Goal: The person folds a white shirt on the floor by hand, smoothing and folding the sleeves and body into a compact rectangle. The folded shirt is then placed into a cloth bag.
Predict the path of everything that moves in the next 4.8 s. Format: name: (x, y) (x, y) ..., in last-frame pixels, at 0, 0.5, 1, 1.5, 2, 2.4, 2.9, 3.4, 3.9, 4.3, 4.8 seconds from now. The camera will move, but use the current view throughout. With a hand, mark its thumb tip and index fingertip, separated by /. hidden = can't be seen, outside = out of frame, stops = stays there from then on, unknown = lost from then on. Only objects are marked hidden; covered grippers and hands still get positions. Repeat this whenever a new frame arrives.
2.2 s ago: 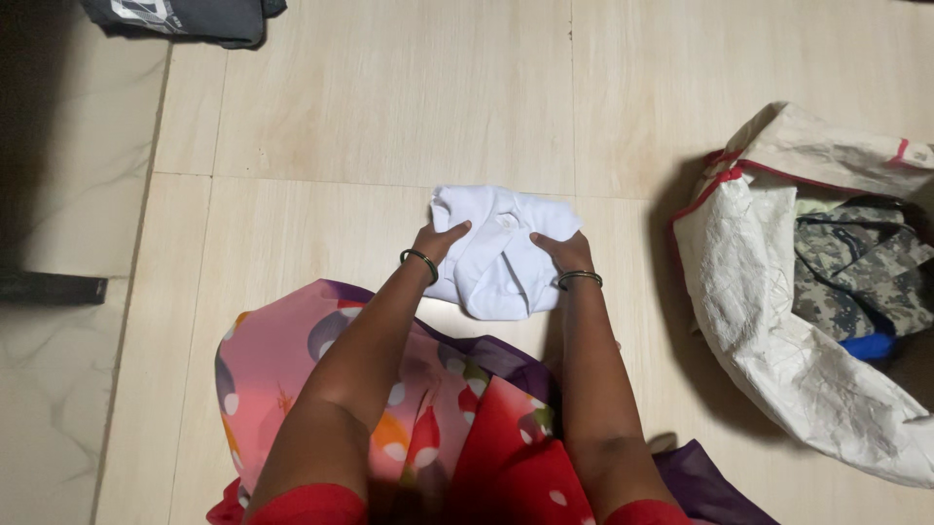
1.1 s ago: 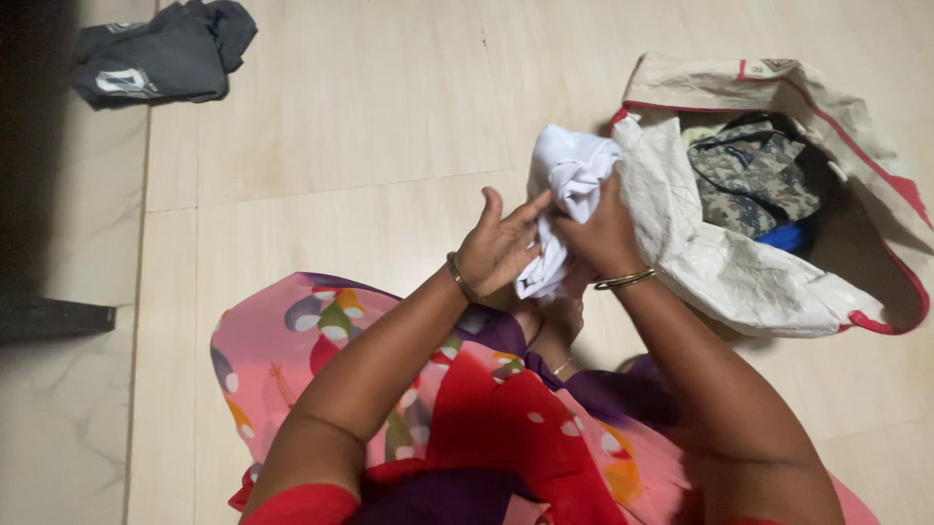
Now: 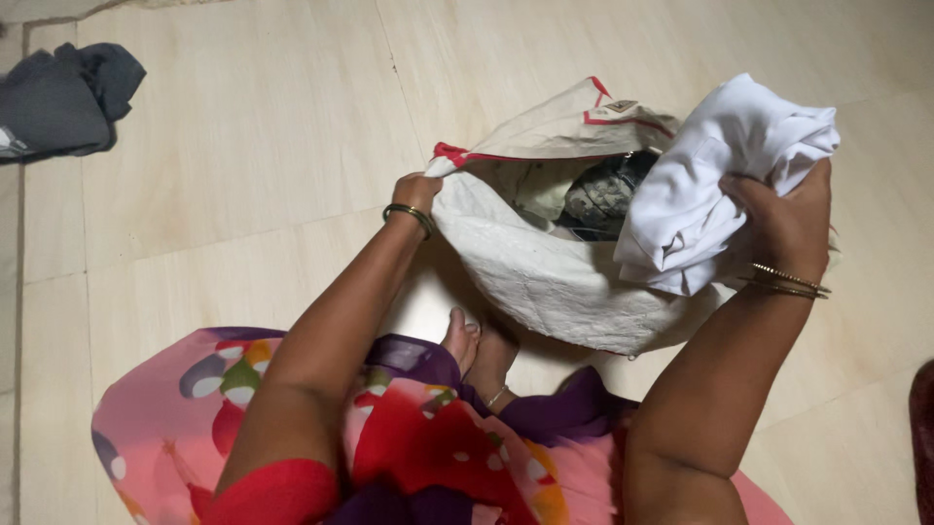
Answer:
white folded shirt: (715, 178) (620, 191) (476, 213) (441, 247) (412, 235) (406, 239) (411, 251) (380, 251) (586, 256) stops
cream cloth bag with red trim: (584, 226) (441, 295) (431, 356) (439, 295) (437, 289) (440, 286) (435, 277) (445, 282) (435, 308) (422, 306) (443, 254)
left hand: (440, 180)/(443, 182) (262, 354)/(277, 342) (343, 348)/(293, 273) (258, 189)/(239, 165) (283, 163)/(264, 142) (311, 182)/(289, 127) (263, 111)/(257, 114) (284, 250)/(252, 200) (309, 442)/(295, 372) (334, 356)/(349, 331) (365, 261)/(383, 256)
right hand: (725, 181)/(774, 134) (635, 210)/(649, 141) (479, 231)/(494, 187) (428, 249)/(467, 205) (418, 224)/(445, 197) (435, 236)/(464, 205) (395, 246)/(405, 224) (394, 233)/(393, 211) (564, 235)/(560, 225) (501, 264)/(486, 273) (470, 256)/(482, 236)

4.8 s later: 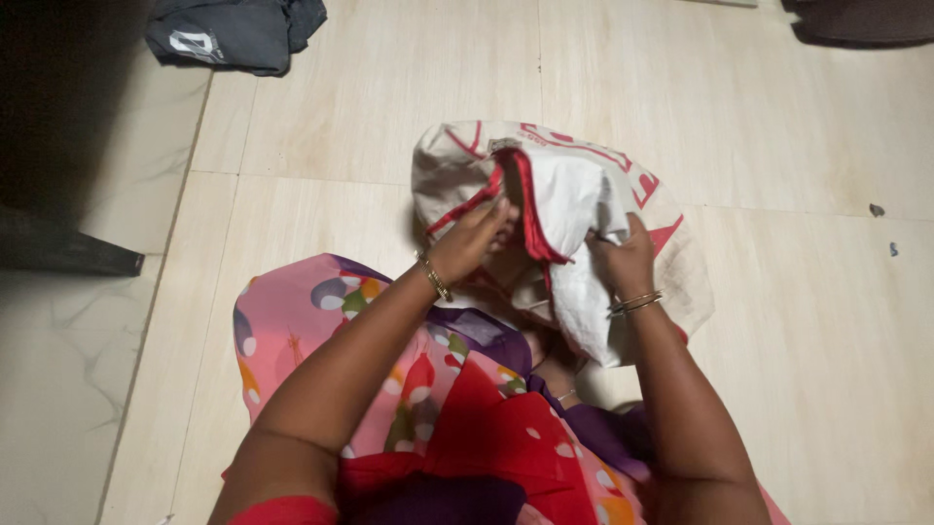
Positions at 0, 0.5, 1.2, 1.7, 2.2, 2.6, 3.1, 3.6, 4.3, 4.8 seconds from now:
cream cloth bag with red trim: (555, 233) (605, 212) (789, 305) (766, 292) (714, 282) stops
dark grey printed shirt: (233, 34) (233, 34) (233, 34) (233, 34) (233, 34) (233, 34) (233, 34) (267, 31) (418, 162) (421, 227)
left hand: (501, 210)/(511, 214) (542, 268)/(493, 218) (581, 312)/(588, 289) (393, 218)/(395, 219) (411, 199)/(405, 196) (332, 134)/(318, 117) (327, 109)/(309, 91) (348, 148)/(316, 121) (493, 273)/(487, 282) (440, 264)/(437, 276)
right hand: (585, 237)/(601, 223) (710, 224)/(733, 225) (845, 300)/(870, 321) (777, 275)/(800, 276) (690, 245)/(731, 221) (427, 244)/(438, 222) (441, 246)/(451, 227) (436, 245)/(447, 225) (475, 276)/(482, 261) (508, 211)/(510, 201)

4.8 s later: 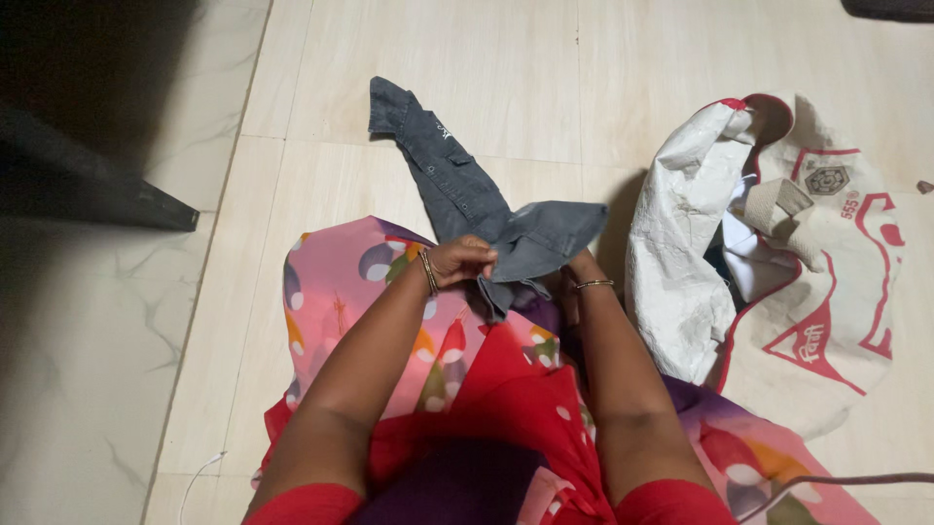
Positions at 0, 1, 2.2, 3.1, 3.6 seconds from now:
dark grey printed shirt: (482, 211) (644, 255) (485, 205) (467, 217) (477, 217)
left hand: (492, 250)/(488, 262) (543, 266)/(569, 258) (503, 238)/(501, 231) (514, 243)/(509, 245) (505, 254)/(505, 253)
right hand: (560, 197)/(560, 187) (660, 205)/(647, 184) (538, 254)/(551, 239) (505, 276)/(514, 272) (499, 275)/(511, 271)

